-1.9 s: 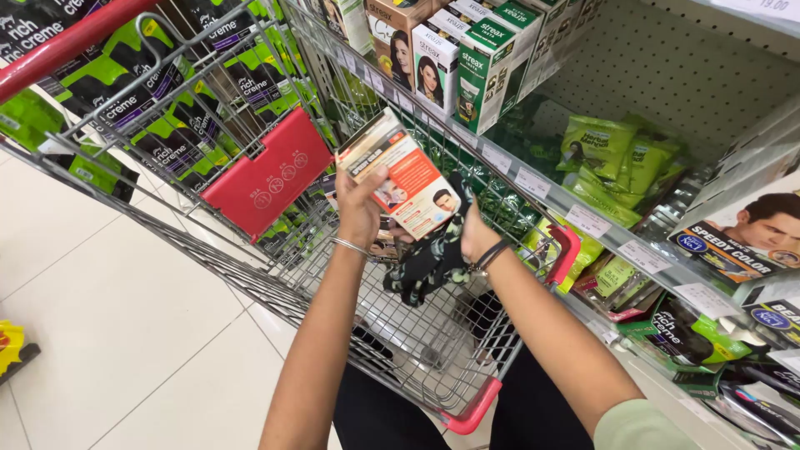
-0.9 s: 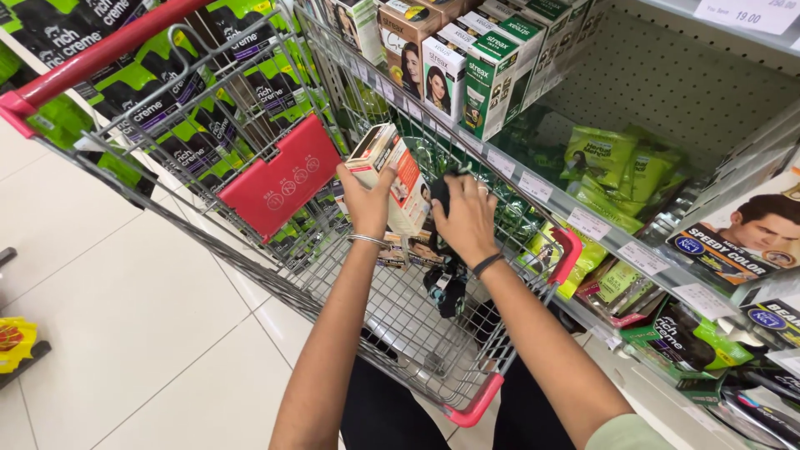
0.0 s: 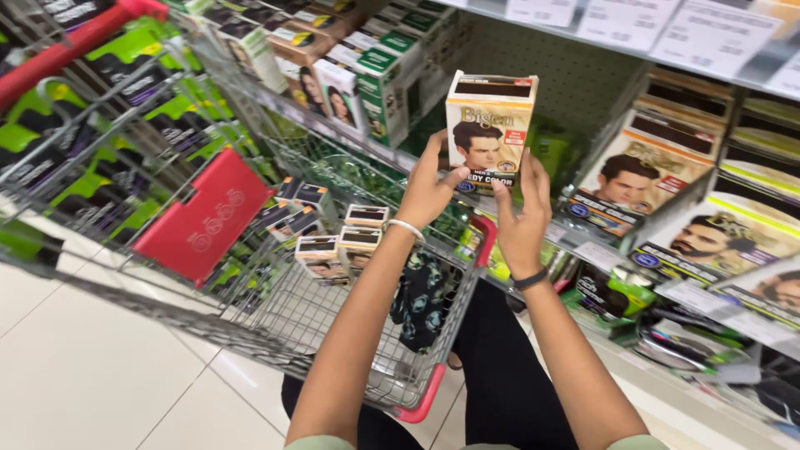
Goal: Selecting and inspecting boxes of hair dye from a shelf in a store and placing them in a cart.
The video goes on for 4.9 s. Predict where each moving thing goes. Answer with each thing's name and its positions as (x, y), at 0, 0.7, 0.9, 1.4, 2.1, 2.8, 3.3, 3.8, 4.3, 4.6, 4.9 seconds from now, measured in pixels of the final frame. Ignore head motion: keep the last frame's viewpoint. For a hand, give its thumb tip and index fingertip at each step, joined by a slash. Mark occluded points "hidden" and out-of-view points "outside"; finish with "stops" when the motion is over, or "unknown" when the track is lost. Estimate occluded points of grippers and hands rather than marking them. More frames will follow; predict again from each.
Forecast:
Bigen Speedy Color hair dye box with red label: (489, 135) (566, 118) (590, 97) (604, 90) (607, 91) (537, 70) stops
Bigen Speedy Color hair dye box with red label: (359, 249) (359, 249) (359, 249) (359, 249) (359, 249) (359, 249) (359, 249) (373, 245) (372, 224) (331, 164) (336, 201)
black floral cloth: (421, 300) (421, 300) (421, 300) (421, 300) (421, 300) (421, 300) (421, 300) (421, 300) (379, 275) (279, 188) (150, 141)
left hand: (467, 171)/(455, 132) (527, 160)/(518, 132) (548, 145)/(537, 123) (573, 123)/(563, 102) (572, 118)/(575, 94) (542, 106)/(539, 90) (349, 233)/(343, 224) (354, 236)/(361, 225) (349, 230)/(348, 201) (323, 185)/(296, 154) (330, 210)/(320, 173)
right hand: (496, 186)/(526, 149) (552, 201)/(582, 157) (563, 178)/(596, 147) (583, 135)/(608, 119) (581, 138)/(602, 125) (569, 133)/(574, 119) (371, 239)/(366, 222) (386, 252)/(387, 221) (419, 273)/(425, 259) (387, 190)/(398, 162) (344, 190)/(334, 155)

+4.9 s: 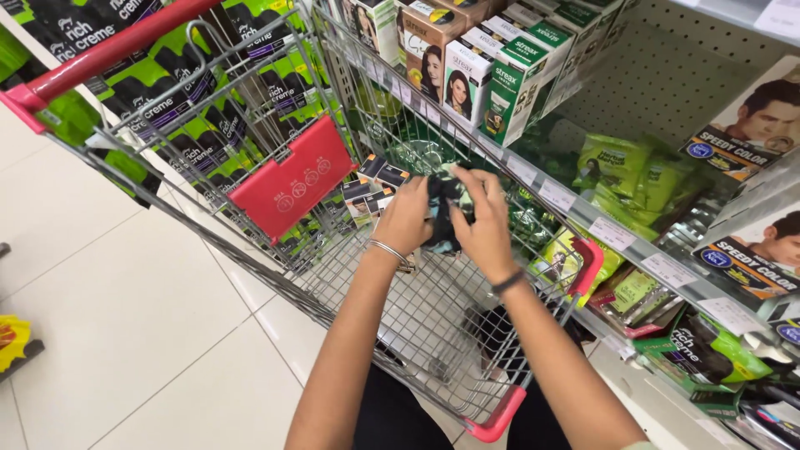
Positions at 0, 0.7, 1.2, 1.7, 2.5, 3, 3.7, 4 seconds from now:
Bigen Speedy Color hair dye box with red label: (429, 210) (427, 205) (433, 233) (403, 194) (400, 187) (415, 193) (397, 177) (403, 194)
black floral cloth: (445, 210) (463, 194) (471, 217) (454, 251) (423, 248) (448, 243) (435, 254) (450, 284)
left hand: (424, 219)/(424, 179) (434, 181)/(406, 171) (426, 188)/(418, 174) (365, 162)/(365, 169) (374, 164)/(403, 167) (421, 192)/(415, 165) (419, 185)/(385, 156) (422, 189)/(387, 163)
right hand: (453, 206)/(455, 168) (457, 208)/(460, 178) (476, 186)/(499, 166) (448, 208)/(467, 184) (424, 225)/(437, 197) (453, 204)/(474, 185) (441, 224)/(440, 231) (429, 256)/(447, 220)

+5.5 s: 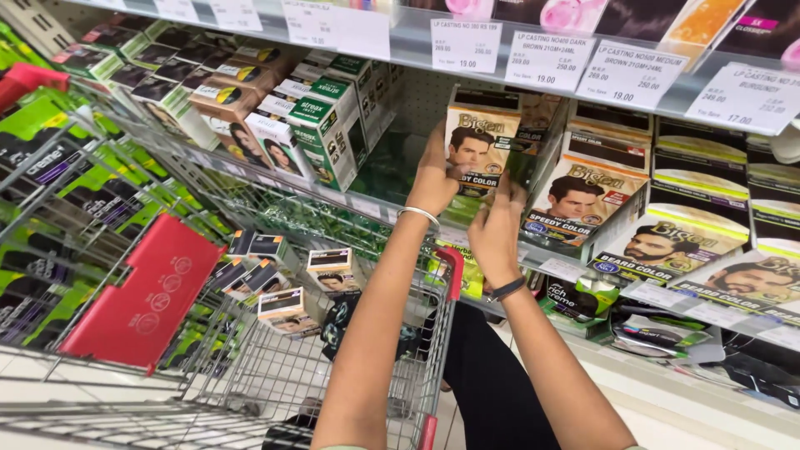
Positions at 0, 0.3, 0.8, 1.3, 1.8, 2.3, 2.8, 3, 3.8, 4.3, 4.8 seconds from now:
Bigen Speedy Color hair dye box with red label: (480, 144) (505, 138) (516, 142) (516, 146) (479, 135) stops
Bigen Speedy Color hair dye box with purple label: (334, 271) (334, 271) (334, 271) (334, 271) (334, 271) (317, 271) (273, 253) (255, 258) (278, 255) (274, 258) (280, 275)
black floral cloth: (344, 325) (344, 325) (344, 325) (344, 325) (344, 325) (344, 325) (344, 325) (346, 334) (286, 269) (281, 274) (277, 249)
left hand: (465, 167)/(447, 116) (495, 159)/(474, 118) (494, 164)/(488, 131) (495, 165)/(488, 127) (324, 228)/(324, 229) (327, 288)/(299, 253) (275, 269)/(250, 238) (259, 271)/(227, 247) (283, 270)/(269, 239) (281, 270)/(262, 238) (282, 251)/(248, 233)
right hand: (489, 210)/(506, 171) (492, 183)/(517, 168) (500, 184)/(511, 171) (502, 185)/(516, 170) (352, 256)/(343, 254) (321, 287)/(329, 255) (330, 279)/(335, 255) (357, 335)/(345, 305) (309, 248)/(290, 226) (306, 259)/(281, 240) (310, 247)/(302, 218)

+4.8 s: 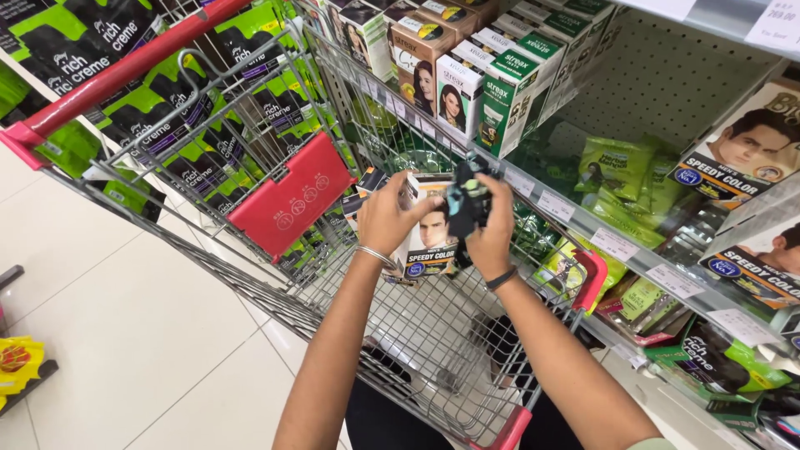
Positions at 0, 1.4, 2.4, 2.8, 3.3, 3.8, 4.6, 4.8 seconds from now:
Bigen Speedy Color hair dye box with purple label: (429, 228) (428, 233) (421, 226) (415, 215) (398, 188) (392, 198) (492, 175) (533, 174)
black floral cloth: (466, 204) (470, 219) (453, 248) (454, 248) (438, 257) (457, 274) (480, 278) (480, 278)
left hand: (440, 205)/(410, 175) (452, 214)/(419, 193) (447, 207)/(429, 179) (420, 196)/(407, 172) (402, 188)/(365, 166) (399, 180)/(363, 165) (478, 202)/(458, 162) (523, 209)/(500, 164)
right hand: (469, 211)/(480, 179) (471, 193)/(461, 186) (452, 204)/(444, 198) (442, 213)/(437, 207) (439, 213)/(420, 218) (448, 231)/(466, 213) (500, 247)/(513, 179) (551, 240)/(578, 187)

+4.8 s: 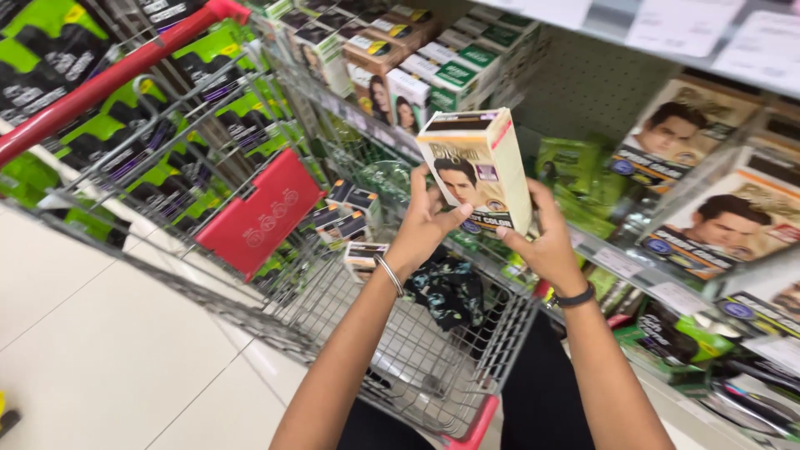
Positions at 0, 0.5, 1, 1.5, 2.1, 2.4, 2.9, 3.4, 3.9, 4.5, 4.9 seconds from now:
Bigen Speedy Color hair dye box with purple label: (476, 172) (597, 157) (647, 160) (657, 165) (642, 158) stops
Bigen Speedy Color hair dye box with purple label: (364, 261) (364, 261) (364, 261) (364, 261) (364, 261) (364, 261) (374, 266) (370, 238) (369, 223) (376, 234) (374, 226)
black floral cloth: (448, 290) (448, 290) (448, 290) (448, 290) (448, 290) (448, 290) (448, 290) (419, 283) (381, 249) (397, 256) (396, 246)
left hand: (468, 207)/(444, 166) (572, 181)/(560, 127) (608, 181)/(611, 132) (614, 188)/(623, 135) (578, 181)/(587, 156) (440, 190)/(442, 180) (359, 265)/(358, 242) (365, 250)/(356, 220) (367, 239)/(379, 207) (372, 248)/(376, 217) (377, 241)/(373, 209)
right hand: (499, 232)/(517, 181) (603, 213)/(627, 183) (613, 218)/(642, 192) (620, 211)/(645, 190) (609, 213)/(630, 189) (465, 210)/(464, 206) (394, 279)/(380, 255) (417, 271)/(421, 258) (402, 219)/(398, 200) (410, 225)/(412, 205) (414, 220)/(411, 196)

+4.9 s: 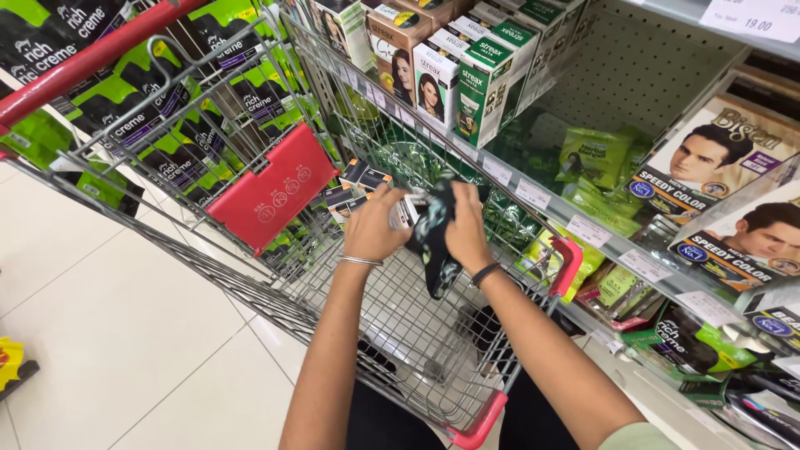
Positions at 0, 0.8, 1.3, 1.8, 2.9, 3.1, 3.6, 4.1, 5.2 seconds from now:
Bigen Speedy Color hair dye box with purple label: (408, 212) (382, 202) (396, 240) (424, 249) (403, 255) (405, 247) (393, 213) (359, 196) (367, 203)
black floral cloth: (436, 238) (419, 261) (441, 246) (454, 235) (457, 243) (460, 238) (442, 239) (422, 257) (437, 260)
left hand: (407, 228)/(405, 194) (371, 184)/(346, 163) (422, 209)/(363, 189) (436, 218)/(406, 193) (431, 252)/(420, 206) (432, 249)/(427, 198) (407, 203)/(383, 157) (377, 193)/(330, 155) (392, 191)/(337, 162)
right hand: (446, 209)/(446, 183) (421, 224)/(420, 207) (442, 219)/(445, 196) (447, 215)/(463, 182) (451, 203)/(440, 199) (462, 200)/(447, 206) (448, 203)/(429, 212) (436, 219)/(416, 222) (431, 217)/(423, 234)

